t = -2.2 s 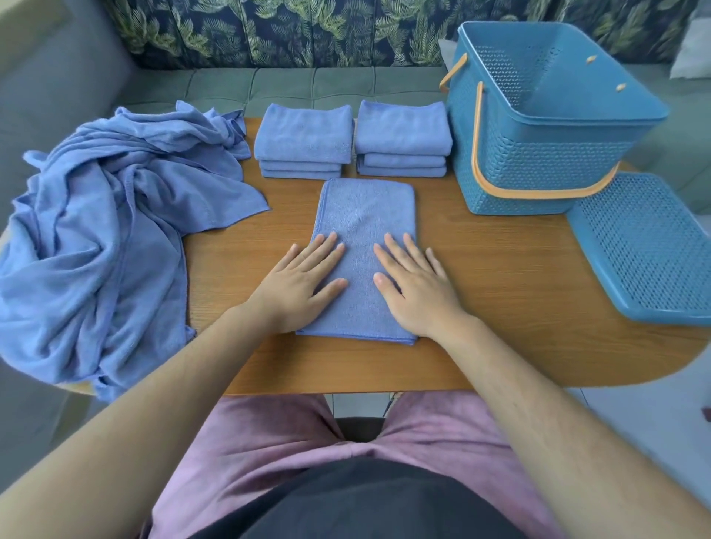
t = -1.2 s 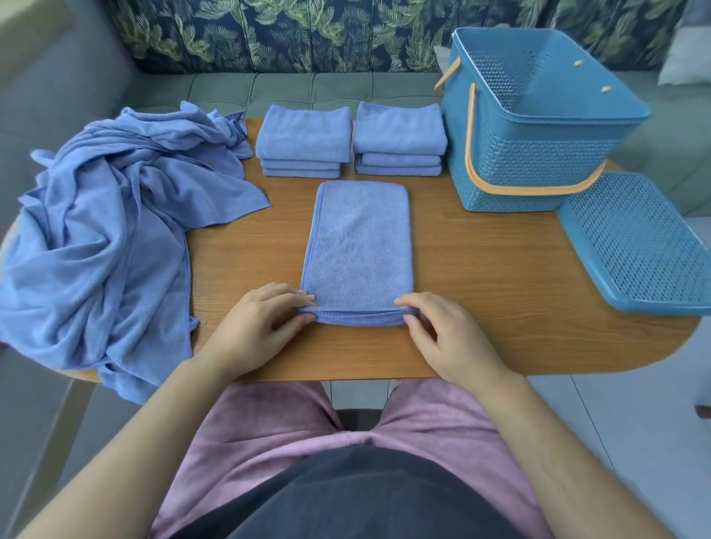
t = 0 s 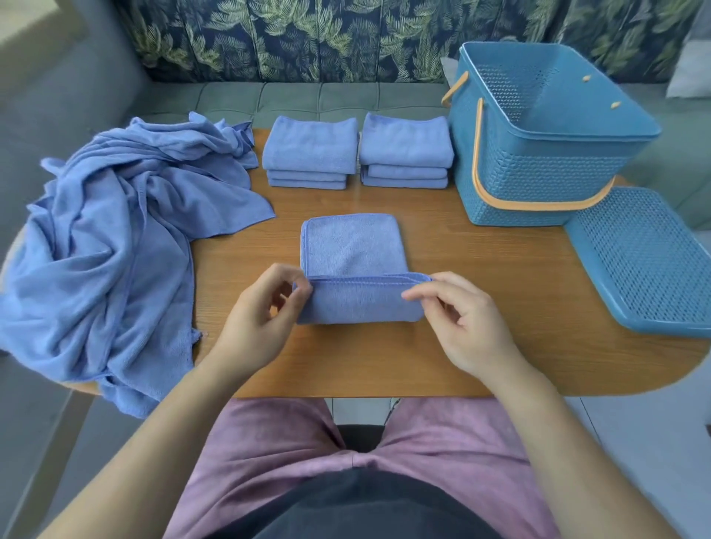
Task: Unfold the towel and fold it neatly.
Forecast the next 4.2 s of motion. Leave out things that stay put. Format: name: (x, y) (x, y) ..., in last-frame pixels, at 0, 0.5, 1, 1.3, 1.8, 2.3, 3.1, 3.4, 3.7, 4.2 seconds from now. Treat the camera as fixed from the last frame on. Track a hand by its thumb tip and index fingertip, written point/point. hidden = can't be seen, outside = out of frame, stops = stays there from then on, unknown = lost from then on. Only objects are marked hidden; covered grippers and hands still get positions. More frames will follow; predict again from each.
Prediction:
blue towel: (358, 272) (353, 253) (354, 244) (354, 246) (349, 242) (313, 111) (317, 135) (307, 132) stops
left hand: (305, 291)/(308, 294) (312, 228)/(325, 219) (339, 227)/(340, 209) (345, 242)/(333, 218) (331, 247)/(319, 218) (294, 114)/(286, 91) (311, 133)/(308, 120) (290, 123)/(293, 106) (192, 132)/(201, 111) (101, 167)/(106, 172)
right hand: (424, 299)/(405, 300) (389, 244)/(376, 219) (376, 230)/(375, 197) (368, 249)/(378, 224) (364, 257)/(373, 216) (330, 125)/(341, 89) (322, 140)/(329, 122) (302, 128)/(300, 108) (218, 145)/(211, 117) (150, 162)/(163, 172)

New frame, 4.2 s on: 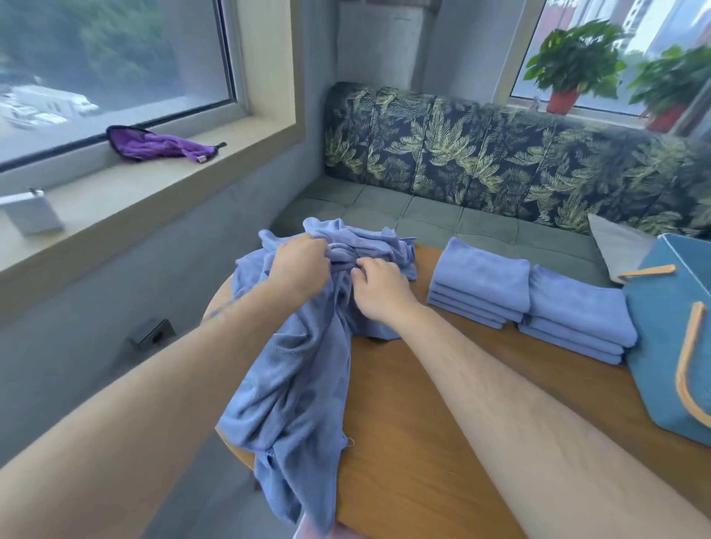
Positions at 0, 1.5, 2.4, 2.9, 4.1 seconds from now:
blue towel with Yoga Fitness logo: (322, 322) (497, 408) (490, 426) (508, 433) (570, 375)
left hand: (319, 261)/(319, 264) (556, 314)/(532, 287) (554, 386)/(547, 382) (571, 363)/(569, 364) (500, 254)/(497, 242)
right hand: (358, 268)/(358, 274) (618, 357)/(634, 380) (558, 397)/(567, 392) (582, 373)/(576, 358) outside

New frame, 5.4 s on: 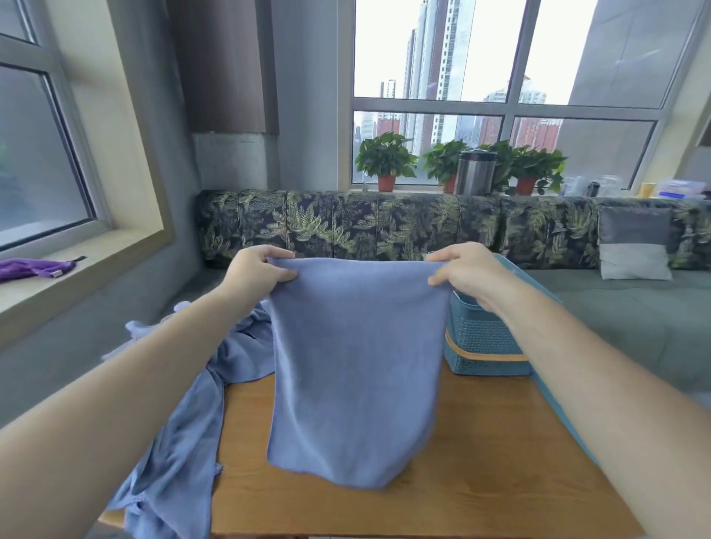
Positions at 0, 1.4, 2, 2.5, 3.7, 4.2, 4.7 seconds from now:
blue towel with Yoga Fitness logo: (355, 367) (359, 396) (359, 410) (357, 443) (361, 497) (362, 506) (362, 504)
left hand: (295, 274)/(293, 258) (293, 409)/(292, 411) (321, 444)/(326, 414) (335, 445)/(336, 417) (304, 419)/(300, 418) (304, 423)/(302, 424) (300, 420)/(297, 420)
right hand: (431, 282)/(422, 262) (442, 419)/(437, 420) (402, 445)/(399, 415) (386, 458)/(386, 427) (427, 422)/(426, 418) (425, 429)/(426, 431) (428, 427)/(427, 425)

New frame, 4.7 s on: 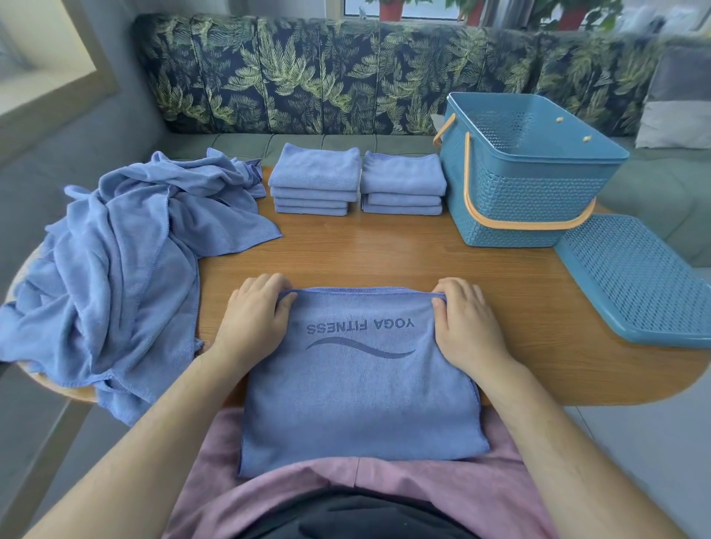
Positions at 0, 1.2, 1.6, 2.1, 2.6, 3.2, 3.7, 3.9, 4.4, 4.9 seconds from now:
blue towel with Yoga Fitness logo: (362, 376) (362, 376) (364, 364) (354, 222) (364, 174) (355, 144) (351, 275) (355, 294) (357, 293) (355, 287)
left hand: (290, 295)/(286, 296) (295, 291)/(274, 297) (278, 267)/(277, 268) (248, 109)/(240, 113) (190, 25)/(189, 27) (219, 71)/(220, 76) (257, 276)/(259, 281) (261, 287)/(260, 292) (278, 244)/(276, 250) (277, 252)/(276, 255)
right hand: (439, 301)/(437, 299) (437, 304)/(435, 305) (455, 282)/(453, 272) (472, 139)/(476, 132) (561, 39)/(549, 45) (489, 91)/(477, 93) (450, 300)/(447, 303) (457, 307)/(453, 308) (440, 258)/(438, 263) (436, 265)/(431, 261)

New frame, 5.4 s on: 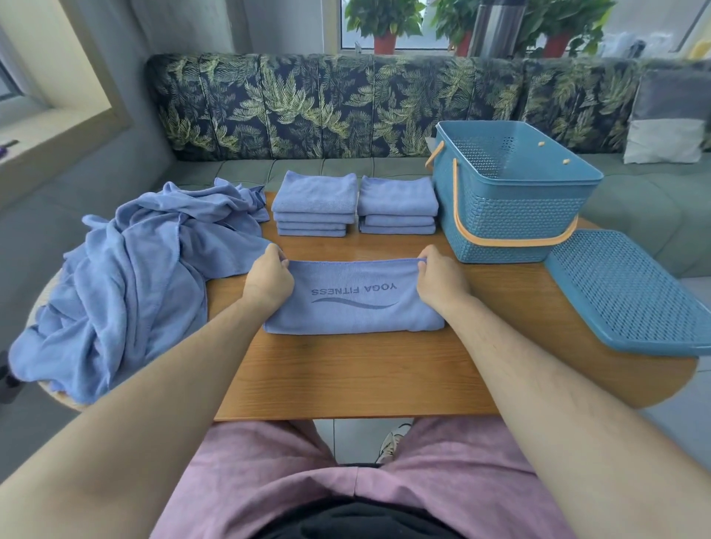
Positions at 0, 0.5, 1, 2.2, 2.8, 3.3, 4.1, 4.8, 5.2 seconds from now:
blue towel with Yoga Fitness logo: (354, 297) (353, 299) (355, 302) (350, 307) (356, 306) (359, 313) (358, 289) (393, 189) (398, 194)
left hand: (282, 259)/(282, 264) (353, 292)/(352, 270) (319, 288)/(312, 268) (320, 381)/(321, 358) (318, 346)/(326, 335) (316, 306)/(326, 305) (345, 291)/(342, 263) (375, 190)/(374, 193) (398, 195)/(386, 195)
right hand: (427, 260)/(425, 263) (363, 284)/(365, 268) (402, 289)/(407, 271) (404, 371)/(392, 355) (402, 334)/(395, 333) (408, 305)/(393, 295) (379, 285)/(378, 258) (414, 188)/(420, 168) (404, 194)/(407, 183)

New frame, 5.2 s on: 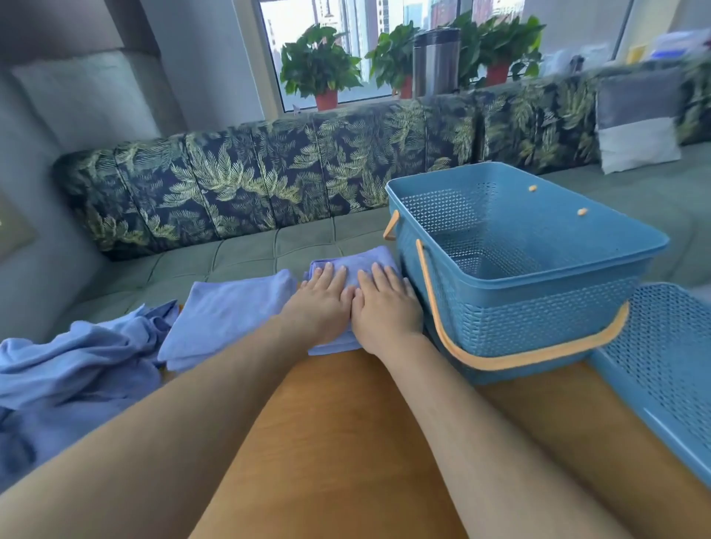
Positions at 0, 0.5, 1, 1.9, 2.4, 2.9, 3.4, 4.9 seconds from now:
blue towel: hidden hidden outside outside (238, 528) outside outside (180, 487)
left hand: (352, 290)/(340, 286) (227, 317)/(240, 287) outside outside (208, 526)/(205, 530) (303, 502)/(284, 527) (230, 456)/(216, 461) outside
right hand: (361, 288)/(364, 267) (247, 320)/(247, 283) outside outside (333, 493)/(364, 420) (320, 479)/(322, 480) (274, 474)/(262, 463) (362, 245)/(355, 273)

